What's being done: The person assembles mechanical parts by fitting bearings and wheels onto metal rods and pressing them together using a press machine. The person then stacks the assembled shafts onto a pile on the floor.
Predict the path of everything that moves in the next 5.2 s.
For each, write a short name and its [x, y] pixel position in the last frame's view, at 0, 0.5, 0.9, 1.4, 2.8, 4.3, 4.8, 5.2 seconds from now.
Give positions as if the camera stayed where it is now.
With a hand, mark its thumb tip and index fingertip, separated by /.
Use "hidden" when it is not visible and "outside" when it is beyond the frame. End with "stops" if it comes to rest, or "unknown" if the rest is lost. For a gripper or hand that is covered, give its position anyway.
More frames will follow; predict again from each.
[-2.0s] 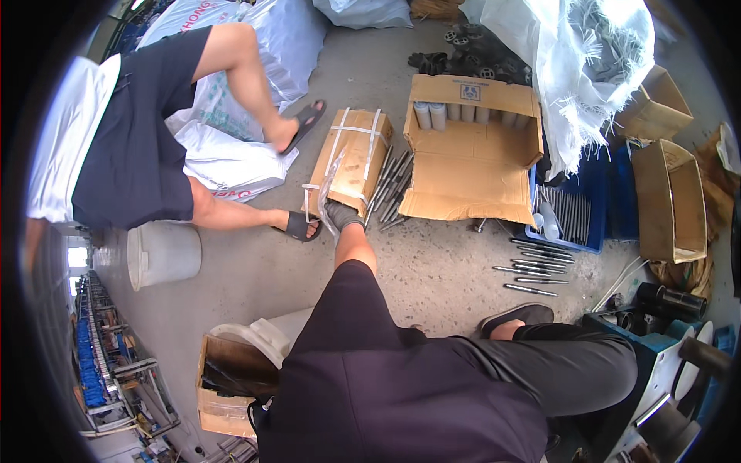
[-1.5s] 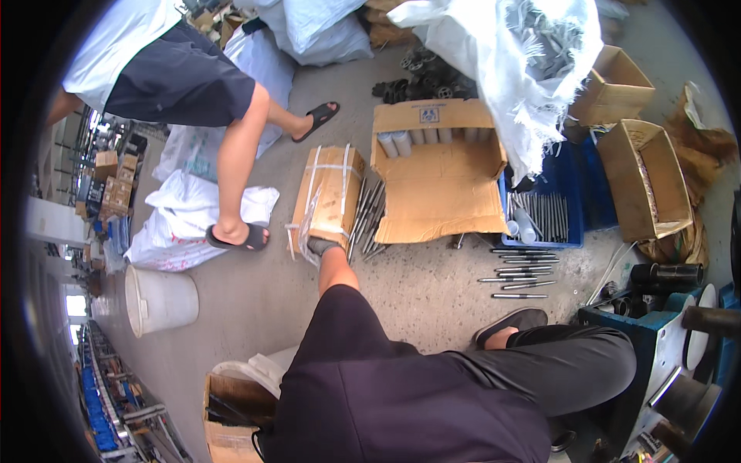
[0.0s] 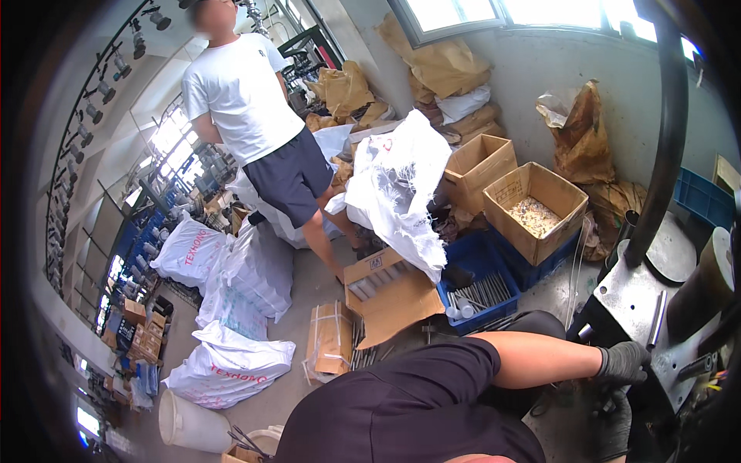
cylindrical stack of bearings: hidden hidden hidden hidden hidden [619, 380] [655, 358] [684, 337]
translucent plastic wrapper: hidden hidden hidden hidden hidden [624, 377] [655, 357] [682, 336]
left hand: [639, 376]/[639, 366] [636, 373]/[634, 364] [636, 373]/[635, 364] [635, 373]/[632, 365] [634, 377]/[633, 368] [647, 356]/[646, 360] [656, 322]/[658, 328] [656, 316]/[660, 322]
right hand: [618, 391]/[612, 388] [617, 387]/[609, 384] [615, 387]/[609, 384] [614, 386]/[608, 382] [612, 386]/[608, 380] [608, 387]/[611, 369] [668, 364]/[664, 363] [676, 334]/[697, 326]

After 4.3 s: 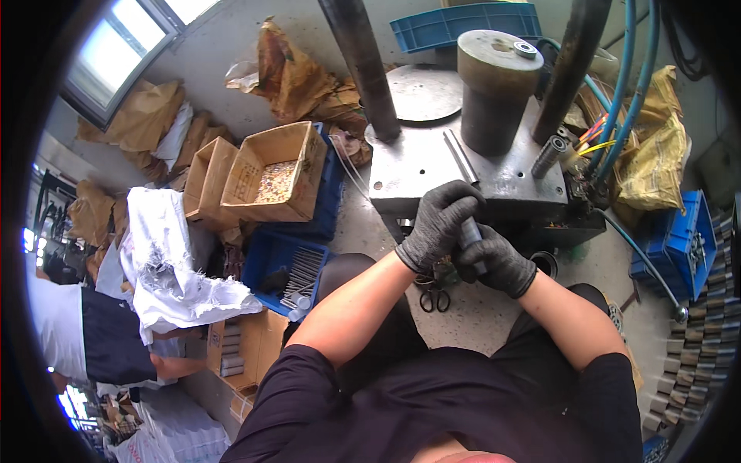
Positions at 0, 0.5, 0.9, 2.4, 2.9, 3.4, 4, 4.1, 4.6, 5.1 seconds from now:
cylindrical stack of bearings: [471, 241] [488, 190] [504, 148] [498, 160] stops
translucent plastic wrapper: [471, 238] [490, 191] [505, 149] [433, 210] hidden hidden hidden hidden hidden hidden
left hand: [475, 204]/[480, 204] [457, 166]/[466, 167] [453, 161]/[464, 161] [424, 225]/[415, 189] [149, 292]/[137, 290] [170, 279]/[164, 266] [155, 295]/[149, 284] [163, 275]/[151, 264] [462, 174]/[460, 151] [475, 180]/[470, 163]
right hand: [463, 261]/[451, 242] [511, 183]/[507, 185] [496, 153]/[515, 129] [461, 204]/[459, 174] [512, 200]/[506, 183] [503, 205]/[498, 195] [501, 208]/[496, 201] [505, 214]/[499, 200] [524, 197]/[525, 186] [557, 156]/[565, 139]

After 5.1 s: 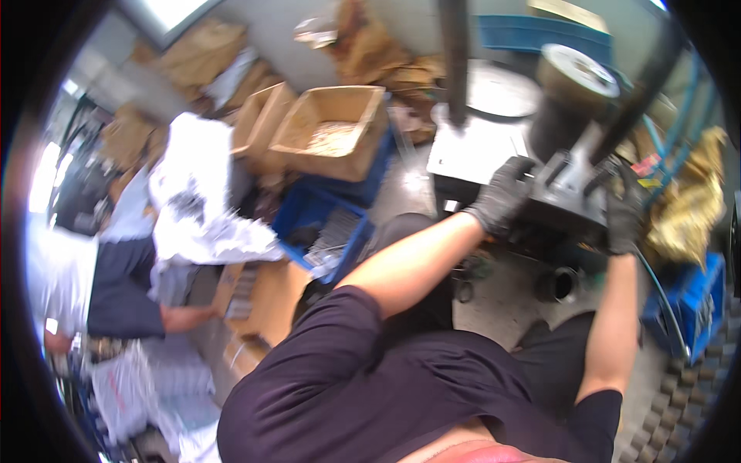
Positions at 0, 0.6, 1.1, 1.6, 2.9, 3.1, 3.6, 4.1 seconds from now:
small steel bearing: hidden hidden hidden hidden [605, 249] [620, 251] [619, 232] [601, 216]
steel shaft rod: hidden hidden hidden hidden hidden [381, 289] [339, 196] [562, 232]
right hand: [607, 179]/[617, 165] [616, 179]/[621, 166] [629, 190]/[633, 177] [636, 225]/[644, 212] [606, 254]/[606, 245] [621, 258]/[622, 247] [629, 237]/[624, 221] [609, 219]/[604, 206]

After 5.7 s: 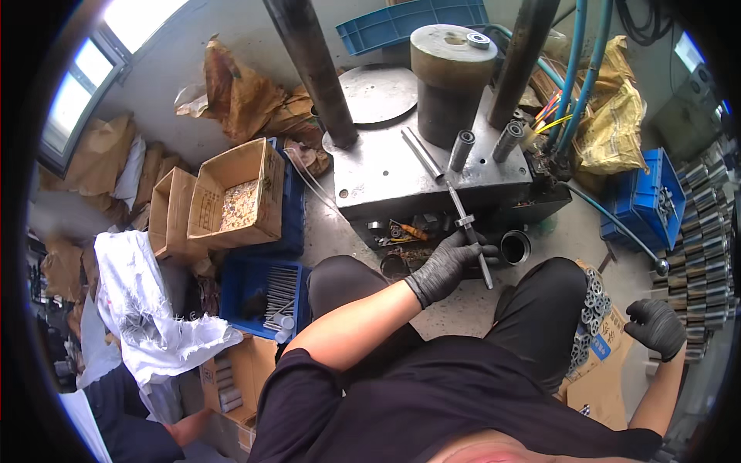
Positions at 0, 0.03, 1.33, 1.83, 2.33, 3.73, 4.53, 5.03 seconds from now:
small steel bearing: [465, 221] [465, 220] hidden hidden hidden hidden [446, 194] [438, 197]
steel shaft rod: [470, 235] [470, 234] [502, 271] [599, 348] [560, 370] [555, 332] [453, 207] [445, 210]
grey spoked metal wheel: hidden hidden hidden hidden [570, 367] [550, 355] [484, 252] [475, 250]
left hand: [481, 244]/[484, 238] [482, 244]/[484, 238] [486, 273]/[494, 254] [464, 227]/[462, 221] [470, 255]/[477, 247] [471, 264]/[477, 256] [475, 228]/[475, 223] [466, 227]/[471, 229]
right hand: [630, 319]/[631, 307] [636, 323]/[637, 310] [513, 289]/[514, 260] [604, 333]/[597, 333] [571, 363]/[563, 366] [548, 349]/[548, 350] [542, 263]/[539, 236] [644, 249]/[644, 234]

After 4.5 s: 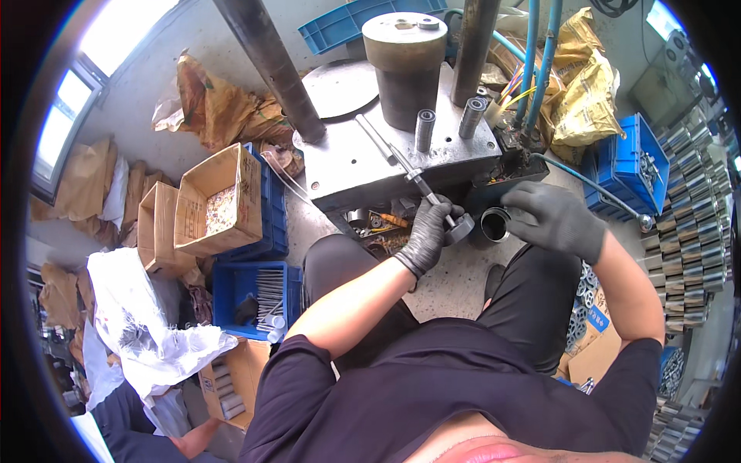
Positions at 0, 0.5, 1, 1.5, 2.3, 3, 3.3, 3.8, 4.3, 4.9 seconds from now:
small steel bearing: [415, 175] [408, 179] [387, 165] [355, 94] outside outside stops
steel shaft rod: [423, 186] [416, 191] [396, 178] [364, 106] outside outside stops
grey spoked metal wheel: [459, 228] [450, 227] [425, 210] [384, 130] [404, 16] stops
hollow steel tube: [373, 135] [373, 135] [359, 130] [308, 51] outside outside outside stops
blue press lever with ball knob: [596, 188] [584, 181] [581, 177] [585, 182] [581, 181] [579, 205] stops
left hand: [446, 204]/[447, 200] [438, 205]/[445, 207] [414, 184]/[417, 185] [384, 111]/[378, 104] [413, 1]/[403, 2] outside outside outside stops
right hand: [515, 229]/[509, 203] [624, 205]/[623, 190] [614, 204]/[611, 187] [610, 205]/[611, 191] [603, 214]/[602, 197] [595, 266]/[591, 258] [592, 271]/[589, 265] [592, 270]/[592, 265] [592, 268]/[593, 264] [598, 260]/[598, 256]

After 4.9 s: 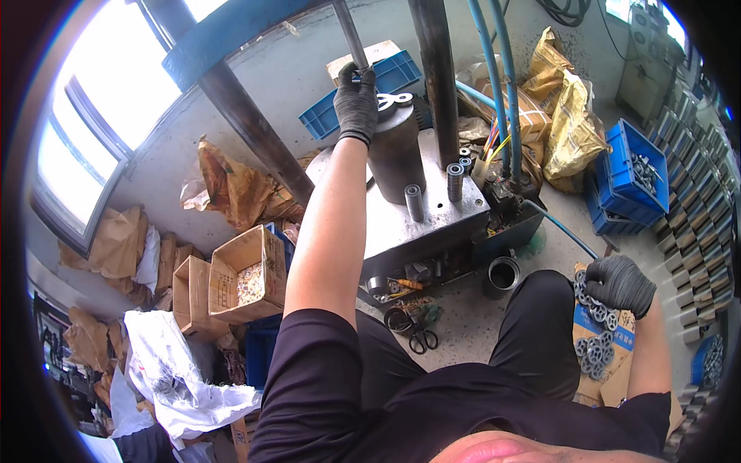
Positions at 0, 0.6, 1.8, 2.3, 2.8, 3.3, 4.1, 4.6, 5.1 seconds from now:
steel shaft rod: [365, 81] [367, 79] [369, 84] [367, 86] [373, 92] [373, 95] hidden hidden hidden
hollow steel tube: [350, 32] [352, 33] [353, 40] [353, 41] [354, 42] [353, 47] stops
blue press lever with ball knob: [570, 235] [569, 225] [568, 239] [569, 236] [568, 238] [568, 235] [569, 228] [568, 231] [562, 149]
left hand: [371, 72]/[358, 67] [377, 84]/[362, 68] [378, 82]/[367, 80] [378, 84]/[369, 75] [364, 74]/[367, 69] [369, 81]/[373, 79] [368, 86]/[374, 81] stops
right hand: [592, 286]/[594, 281] [600, 265]/[591, 255] [591, 298]/[585, 291] [592, 290]/[588, 280] [588, 290]/[588, 286] [589, 287]/[591, 283] [595, 266]/[587, 256] [596, 271]/[587, 260] [560, 72]/[561, 64]

